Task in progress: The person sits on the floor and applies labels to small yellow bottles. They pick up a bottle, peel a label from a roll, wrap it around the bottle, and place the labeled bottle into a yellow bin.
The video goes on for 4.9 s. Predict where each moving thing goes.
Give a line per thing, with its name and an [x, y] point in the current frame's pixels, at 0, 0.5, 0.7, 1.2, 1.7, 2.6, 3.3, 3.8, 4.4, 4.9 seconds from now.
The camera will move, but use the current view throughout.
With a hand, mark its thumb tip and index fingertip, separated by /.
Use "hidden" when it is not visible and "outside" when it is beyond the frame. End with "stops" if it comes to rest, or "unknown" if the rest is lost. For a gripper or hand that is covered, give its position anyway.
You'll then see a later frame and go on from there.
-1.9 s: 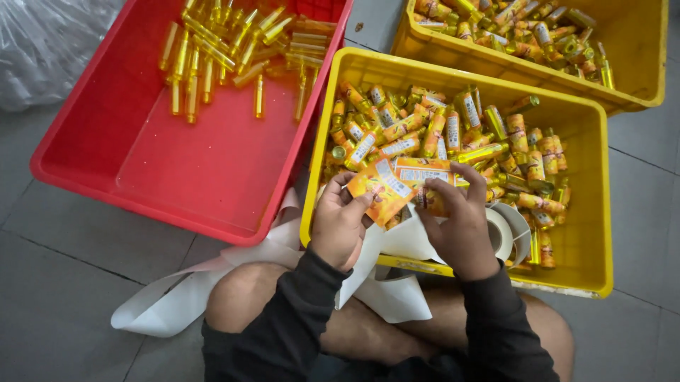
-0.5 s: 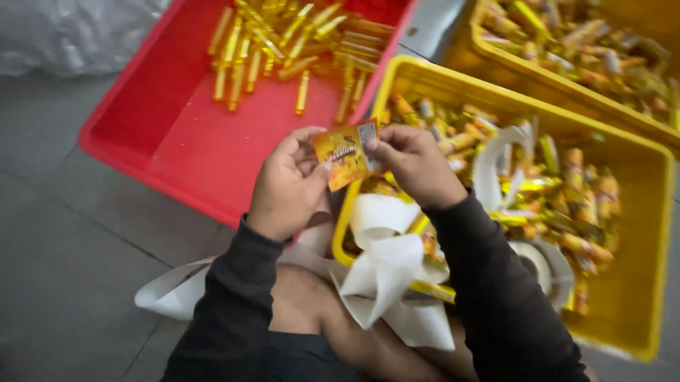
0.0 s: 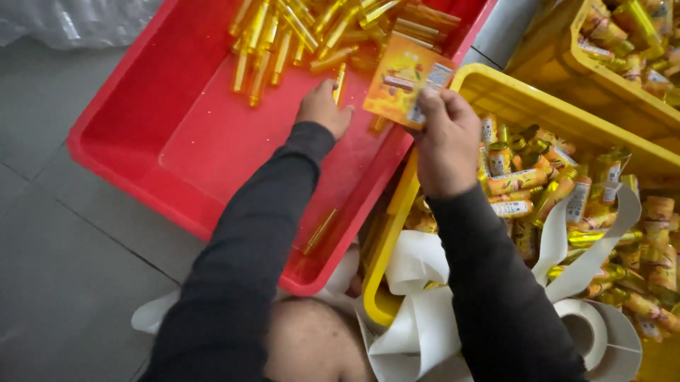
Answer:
orange printed label: [409, 81] [522, 164] [664, 187] [587, 306] [548, 283] [533, 293] [520, 291] [521, 292] [540, 296] [533, 301]
small translucent yellow bottle: [339, 87] [365, 95] [447, 192] [524, 274] [514, 254] [520, 279] [520, 280] [524, 284] [546, 295] [548, 304]
left hand: [350, 109]/[336, 88] [353, 113]/[339, 74] [444, 210]/[443, 167] [509, 270]/[513, 248] [501, 256]/[494, 227] [506, 271]/[513, 246] [502, 271]/[512, 247] [507, 274]/[519, 249] [549, 333]/[540, 267] [545, 319]/[535, 271]
right hand: [428, 88]/[422, 94] [533, 174]/[534, 179] outside/[661, 208] [588, 313]/[598, 320] [558, 287]/[562, 290] [545, 296]/[548, 300] [528, 296]/[537, 296] [529, 296]/[536, 295] [536, 296]/[536, 294] [545, 294]/[534, 300]

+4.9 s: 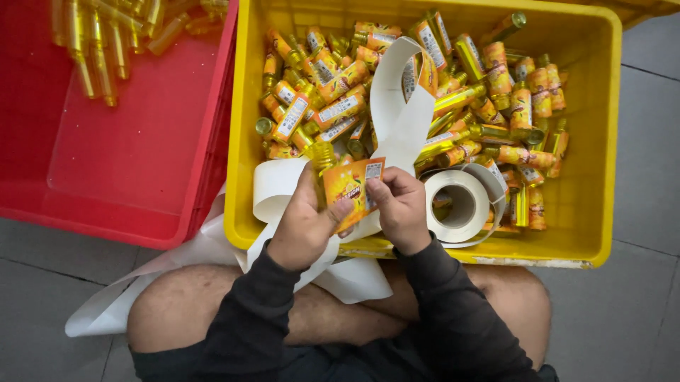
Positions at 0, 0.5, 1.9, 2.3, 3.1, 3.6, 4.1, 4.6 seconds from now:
orange printed label: [353, 191] [338, 180] [367, 155] [370, 157] [360, 160] [365, 158] [364, 161] [361, 162]
small translucent yellow bottle: [334, 185] [324, 175] [352, 173] stops
left hand: [345, 201]/[338, 161] [344, 192]/[329, 150] [350, 178]/[346, 154] [356, 182]/[349, 153] [347, 177]/[342, 154] [351, 178]/[344, 155] [352, 185]/[345, 158] [346, 181]/[340, 156]
right hand: [372, 182]/[370, 192] [357, 188]/[362, 156] [372, 179]/[379, 150] [370, 182]/[380, 148] [373, 179]/[378, 146] [380, 177]/[380, 143] [376, 182]/[381, 148] [374, 180]/[378, 145]

